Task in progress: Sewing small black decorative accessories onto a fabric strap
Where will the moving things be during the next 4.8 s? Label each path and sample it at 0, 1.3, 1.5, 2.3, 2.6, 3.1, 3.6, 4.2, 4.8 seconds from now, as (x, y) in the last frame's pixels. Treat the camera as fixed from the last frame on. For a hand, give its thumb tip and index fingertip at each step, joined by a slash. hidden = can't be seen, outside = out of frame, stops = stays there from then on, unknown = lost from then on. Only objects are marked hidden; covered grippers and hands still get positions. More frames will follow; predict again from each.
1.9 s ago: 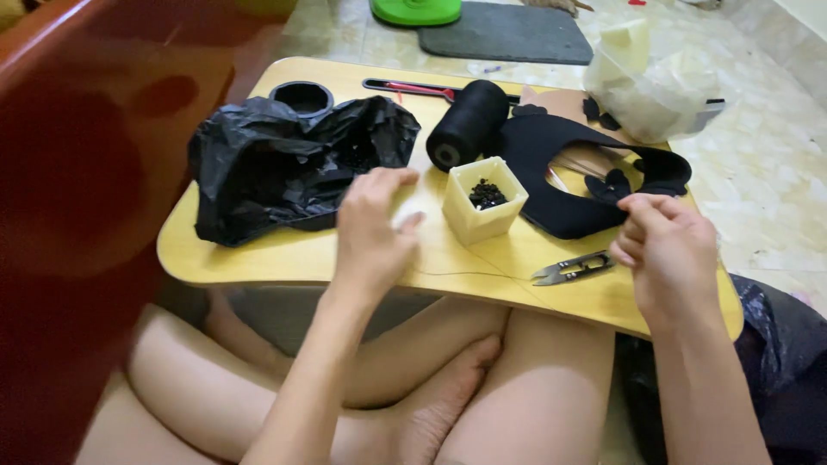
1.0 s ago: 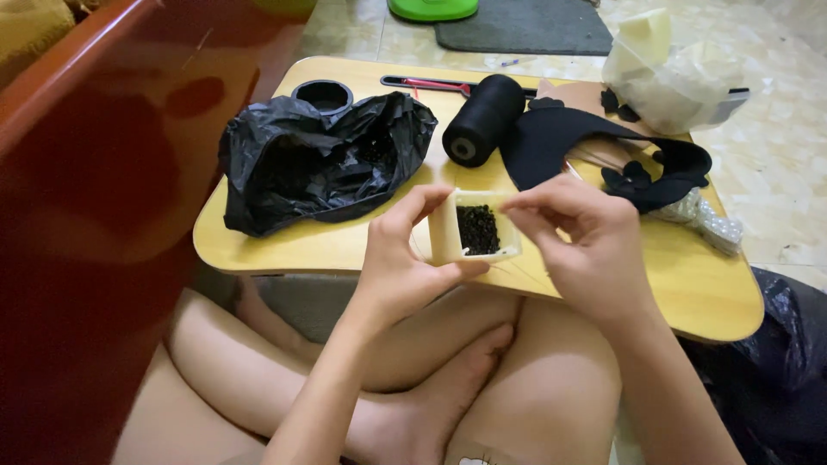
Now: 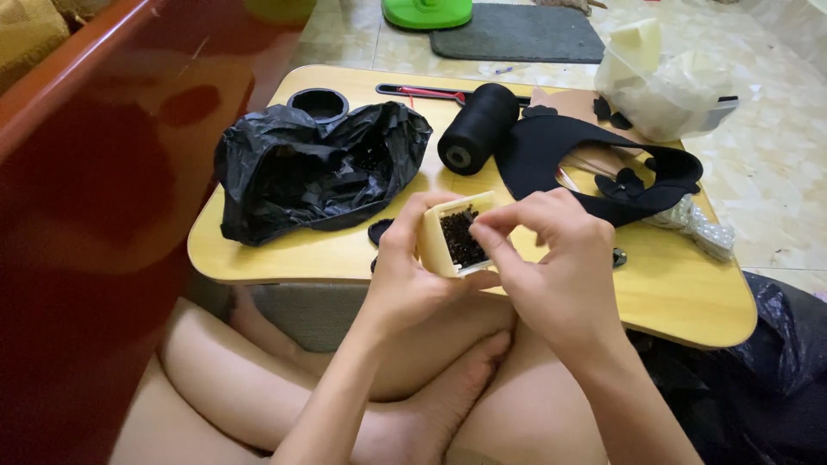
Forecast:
left hand: (494, 280)/(467, 206) (484, 281)/(462, 210) stops
right hand: (483, 234)/(481, 230) (469, 253)/(465, 248) (468, 254)/(462, 235) (470, 251)/(463, 247) (475, 253)/(452, 220) (468, 246)/(460, 238) (468, 251)/(451, 222) (469, 248)/(461, 238) (466, 247)/(461, 235)

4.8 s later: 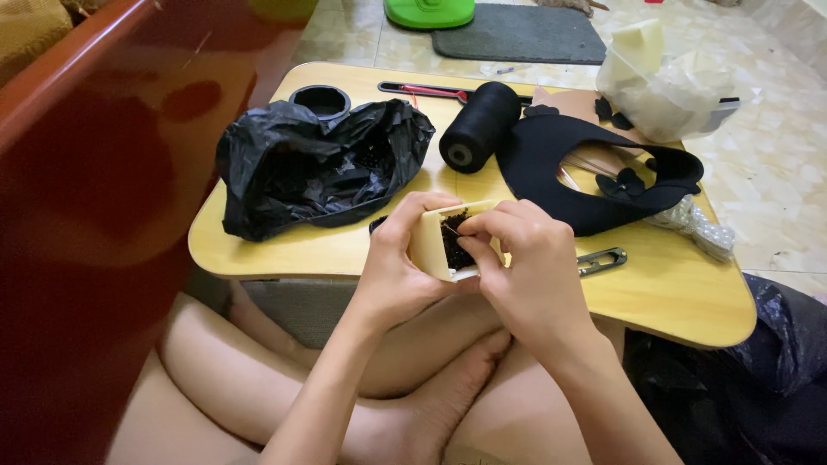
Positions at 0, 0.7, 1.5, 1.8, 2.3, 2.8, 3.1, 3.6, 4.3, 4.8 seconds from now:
cream square cup of black beads: (447, 240) (442, 234) (443, 239) (444, 239) (444, 239) (448, 239) (456, 213) (488, 223) stops
sewing needle with black thread: (452, 231) (446, 229) (445, 247) (446, 246) (447, 248) (450, 243) (490, 217) (559, 174) (544, 151) (548, 153)
left hand: (479, 279)/(458, 206) (478, 283)/(450, 203) (478, 284)/(452, 204) (479, 284)/(453, 204) (476, 281)/(454, 204) (481, 287)/(455, 209) (490, 253)/(447, 190) (461, 236)/(449, 155) (519, 179)/(518, 173) (491, 162)/(496, 166)
right hand: (468, 246)/(463, 234) (470, 247)/(463, 236) (471, 258)/(459, 248) (470, 257)/(458, 246) (472, 259)/(459, 251) (461, 250)/(456, 246) (493, 230)/(495, 216) (556, 191)/(545, 181) (545, 167)/(540, 159) (549, 167)/(543, 168)

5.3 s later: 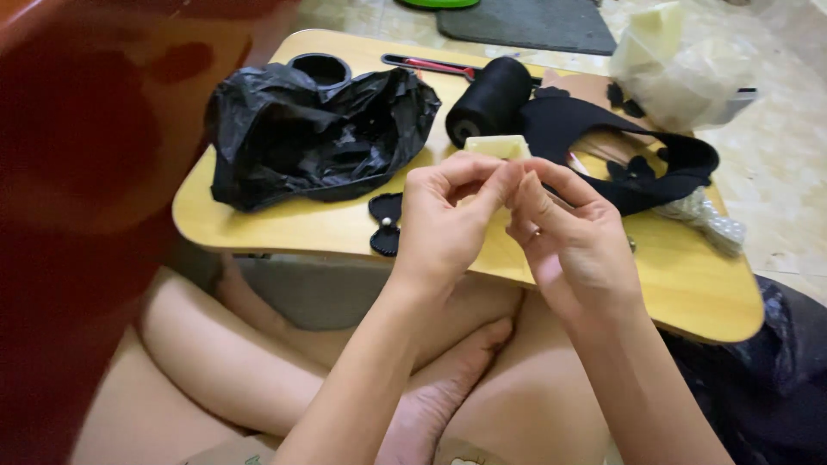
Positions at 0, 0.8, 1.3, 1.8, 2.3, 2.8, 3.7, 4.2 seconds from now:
black fabric bow with pearl: (385, 222) (239, 267) (344, 281) (414, 307) (405, 308) (419, 268) (437, 252) (463, 223)
left hand: (522, 169)/(524, 173) (277, 215)/(281, 231) (357, 253)/(365, 266) (425, 282)/(423, 286) (423, 271)/(428, 288) (429, 284)/(436, 267) (419, 249)/(424, 230) (438, 233)/(444, 215)
right hand: (528, 179)/(525, 170) (678, 165)/(650, 182) (597, 195)/(598, 183) (440, 274)/(424, 257) (429, 264)/(434, 311) (435, 262)/(431, 269) (444, 243)/(450, 241) (468, 223)/(521, 199)

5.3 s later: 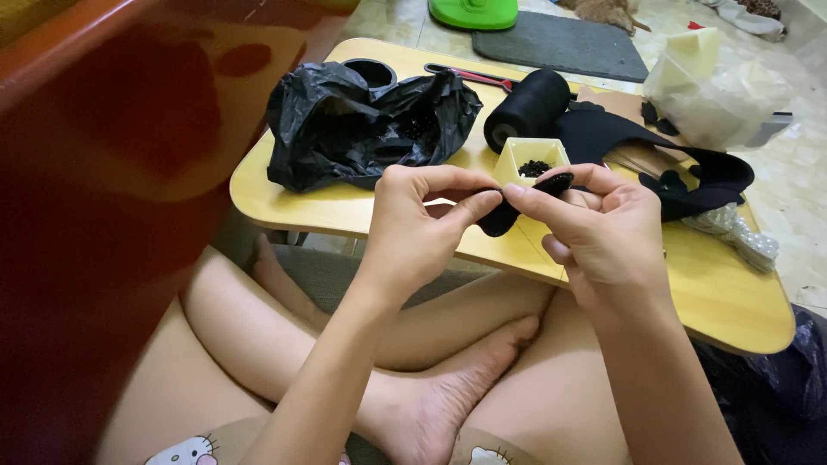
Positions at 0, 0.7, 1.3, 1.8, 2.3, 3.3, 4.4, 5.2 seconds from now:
black fabric bow with pearl: (519, 203) (500, 203) (346, 160) (344, 162) (479, 178) (492, 181) (503, 194) (474, 227)
sewing needle with black thread: hidden (544, 173) (576, 206) (526, 201) (461, 194) (465, 189) hidden hidden
left hand: (494, 200)/(499, 188) (468, 199)/(472, 189) (316, 167)/(318, 161) (316, 167)/(319, 159) (442, 181)/(444, 172) (458, 187)/(461, 175) (469, 199)/(478, 170) (447, 212)/(456, 195)
right hand: (525, 193)/(543, 187) (531, 190)/(546, 167) (597, 207)/(591, 220) (711, 160)/(689, 175) (473, 210)/(454, 210) (476, 204)/(462, 205) (487, 183)/(516, 186) (689, 145)/(673, 148)

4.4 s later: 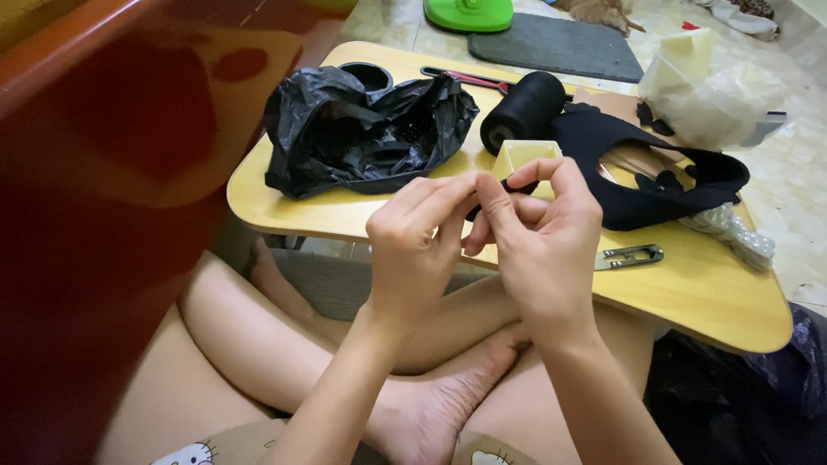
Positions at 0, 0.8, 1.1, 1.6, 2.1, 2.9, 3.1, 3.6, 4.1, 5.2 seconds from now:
black fabric bow with pearl: (501, 196) (473, 229) (400, 223) (443, 261) (480, 252) (487, 234) stops
sewing needle with black thread: hidden hidden hidden hidden hidden (529, 205) (520, 205) (496, 207) stops
left hand: (467, 201)/(476, 172) (445, 214)/(455, 197) (377, 204)/(384, 191) (420, 239)/(432, 230) (478, 226)/(482, 194) (487, 201)/(489, 201) (479, 202)/(482, 200) (477, 200)/(484, 196) (478, 201)/(486, 193) (483, 200)/(488, 201)
right hand: (485, 186)/(514, 188) (686, 146)/(670, 148) (741, 189)/(749, 185) (529, 207)/(510, 210) (490, 230)/(487, 225) (499, 215)/(496, 212) (527, 184)/(510, 185) (499, 211)/(504, 204) (495, 212)/(501, 206) (491, 210)/(499, 205)

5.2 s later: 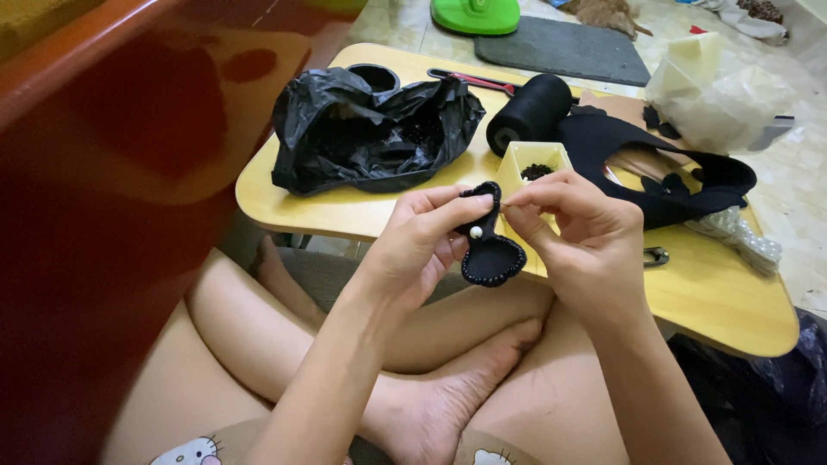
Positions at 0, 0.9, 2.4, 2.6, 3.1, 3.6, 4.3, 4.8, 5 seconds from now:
black fabric bow with pearl: (486, 235) (492, 240) (398, 220) (438, 234) (452, 246) (454, 247) (457, 249) (458, 243) (460, 242)
sewing needle with black thread: (499, 204) hidden hidden hidden (490, 218) (486, 221) (478, 217) (465, 228) hidden
left hand: (485, 201)/(491, 202) (499, 206)/(494, 214) (394, 187)/(418, 189) (440, 205)/(455, 208) (458, 217)/(470, 223) (461, 220)/(473, 226) (463, 225)/(475, 230) (459, 218)/(469, 223) (461, 216)/(470, 225)
right hand: (493, 210)/(501, 205) (493, 216)/(505, 189) (638, 180)/(634, 181) (526, 209)/(519, 201) (504, 220)/(501, 217) (501, 221)/(498, 219) (496, 223)/(488, 208) (480, 256)/(474, 225) (463, 265)/(466, 221)

